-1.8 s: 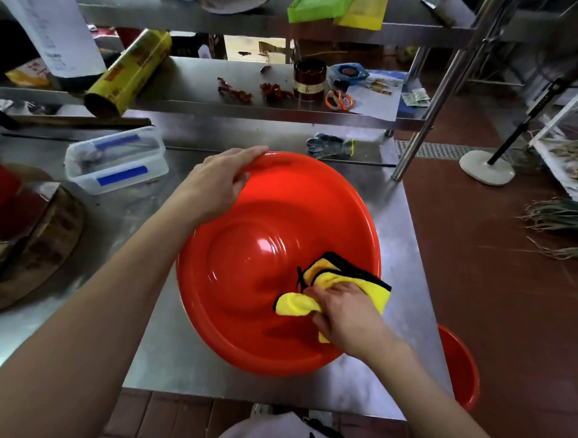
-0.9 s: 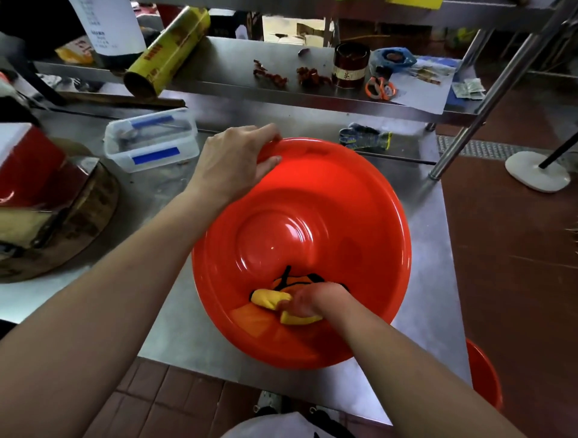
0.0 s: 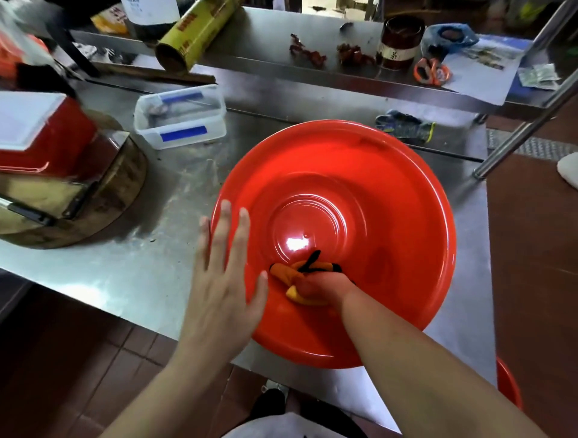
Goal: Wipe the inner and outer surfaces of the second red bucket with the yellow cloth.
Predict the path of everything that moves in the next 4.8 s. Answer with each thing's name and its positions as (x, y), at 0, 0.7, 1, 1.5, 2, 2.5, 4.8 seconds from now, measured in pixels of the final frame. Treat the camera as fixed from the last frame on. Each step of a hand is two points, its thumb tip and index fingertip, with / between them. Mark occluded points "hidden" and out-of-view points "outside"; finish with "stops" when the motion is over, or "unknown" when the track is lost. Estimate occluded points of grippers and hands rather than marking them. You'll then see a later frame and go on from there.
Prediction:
large red plastic basin: (333, 244) (331, 232) (326, 231) (349, 245) (356, 243) (360, 241) (330, 244)
yellow cloth with black trim: (301, 280) (295, 287) (294, 301) (296, 294) (303, 280) (300, 304) (303, 273)
left hand: (254, 258)/(237, 203) (238, 255)/(242, 206) (229, 255)/(231, 205) (247, 257)/(255, 209) (261, 257)/(283, 220) (264, 240)/(287, 210) (238, 215)/(257, 169)
right hand: (304, 277)/(319, 264) (284, 280)/(293, 275) (290, 292)/(294, 293) (291, 282)/(299, 286) (282, 266)/(308, 260) (302, 296)/(297, 293) (296, 289)/(298, 281)

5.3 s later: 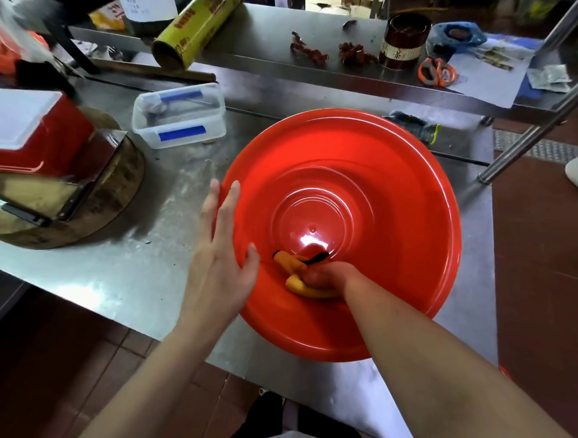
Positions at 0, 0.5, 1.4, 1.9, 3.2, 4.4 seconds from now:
large red plastic basin: (334, 242) (344, 228) (378, 251) (371, 244) (384, 247) (370, 254)
yellow cloth with black trim: (299, 279) (299, 279) (314, 289) (314, 288) (318, 280) (320, 287)

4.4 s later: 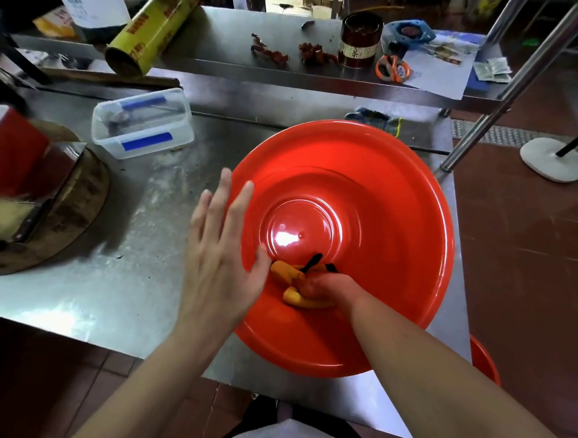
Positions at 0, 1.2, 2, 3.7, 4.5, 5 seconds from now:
large red plastic basin: (336, 248) (348, 247) (338, 237) (364, 267) (384, 258) (383, 254)
yellow cloth with black trim: (299, 284) (302, 305) (300, 294) (311, 292) (319, 286) (320, 294)
left hand: (256, 248)/(246, 187) (252, 248)/(280, 195) (247, 244)/(275, 203) (272, 239)/(306, 231) (295, 274)/(290, 210) (277, 261)/(301, 212)
right hand: (281, 284)/(283, 264) (295, 298)/(302, 290) (294, 290)/(299, 279) (301, 302)/(298, 279) (314, 286)/(321, 276) (317, 290)/(321, 281)

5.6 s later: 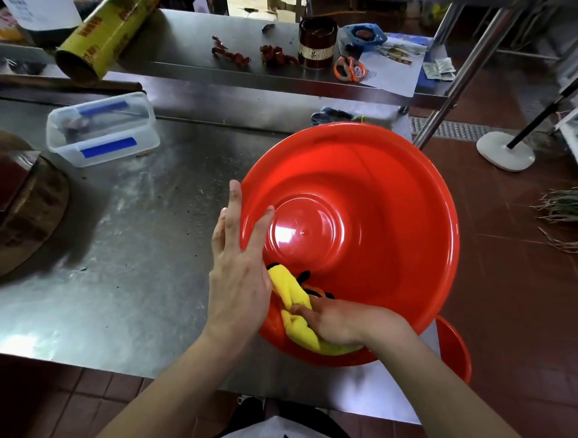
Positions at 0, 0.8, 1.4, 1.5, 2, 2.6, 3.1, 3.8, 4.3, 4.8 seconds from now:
large red plastic basin: (348, 244) (347, 246) (351, 253) (353, 255) (355, 258) (339, 260) (337, 247) (345, 237) (340, 241) (360, 254)
yellow cloth with black trim: (296, 309) (296, 289) (299, 323) (298, 309) (302, 285) (302, 286) (300, 280) (297, 280) (294, 307) (305, 280)
left hand: (249, 258)/(273, 206) (249, 260)/(262, 207) (248, 264)/(270, 214) (250, 262)/(273, 214) (252, 264)/(279, 226) (258, 229)/(282, 214) (248, 210)/(256, 166) (250, 256)/(263, 208) (249, 254)/(260, 210) (260, 267)/(284, 219)
right hand: (291, 301)/(295, 297) (319, 289)/(295, 274) (294, 312)/(299, 302) (292, 305)/(299, 291) (290, 291)/(291, 275) (290, 301)/(285, 278) (282, 302)/(289, 299) (303, 261)/(307, 276) (288, 296)/(293, 297) (291, 282)/(297, 271)

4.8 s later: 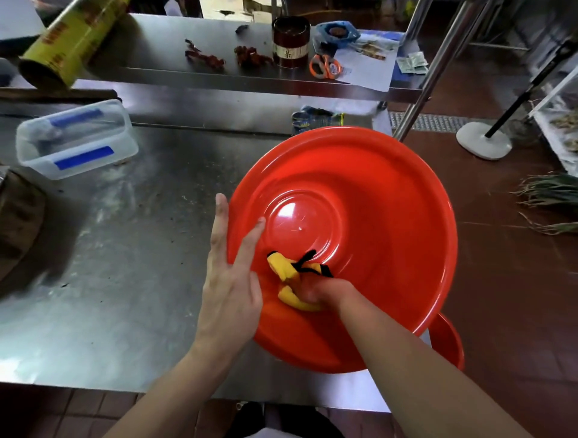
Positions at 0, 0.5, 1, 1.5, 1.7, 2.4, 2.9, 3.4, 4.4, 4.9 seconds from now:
large red plastic basin: (341, 249) (346, 252) (331, 251) (349, 271) (363, 274) (360, 258) (353, 253) (357, 256) (363, 247) (342, 247)
yellow cloth with black trim: (293, 280) (295, 283) (302, 314) (308, 304) (313, 287) (315, 292) (329, 329) (318, 291) (317, 277) (298, 282)
left hand: (243, 270)/(264, 219) (250, 271)/(275, 220) (241, 259)/(263, 214) (255, 257)/(287, 218) (267, 255)/(297, 215) (267, 246)/(291, 209) (263, 236)/(285, 204) (265, 230)/(291, 197) (270, 266)/(274, 212) unknown
right hand: (278, 283)/(285, 272) (283, 283)/(289, 274) (295, 310)/(302, 296) (297, 304)/(306, 312) (306, 294)/(304, 281) (304, 300)/(302, 293) (324, 325)/(325, 306) (308, 291)/(316, 302) (300, 257)/(320, 288) unknown

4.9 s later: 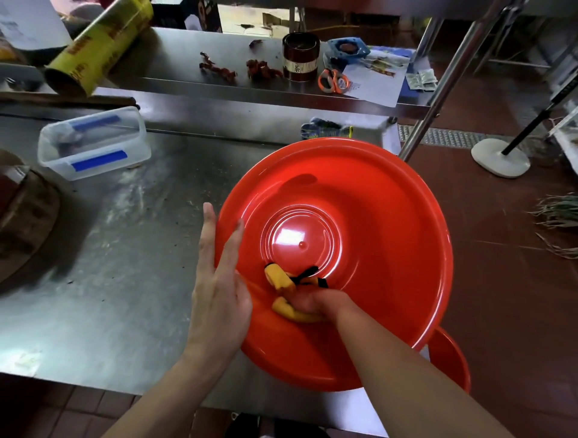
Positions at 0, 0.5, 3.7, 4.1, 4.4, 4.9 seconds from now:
large red plastic basin: (333, 263) (313, 262) (314, 262) (330, 255) (332, 261) (338, 269)
yellow cloth with black trim: (292, 294) (274, 298) (285, 294) (289, 290) (285, 298) (299, 340)

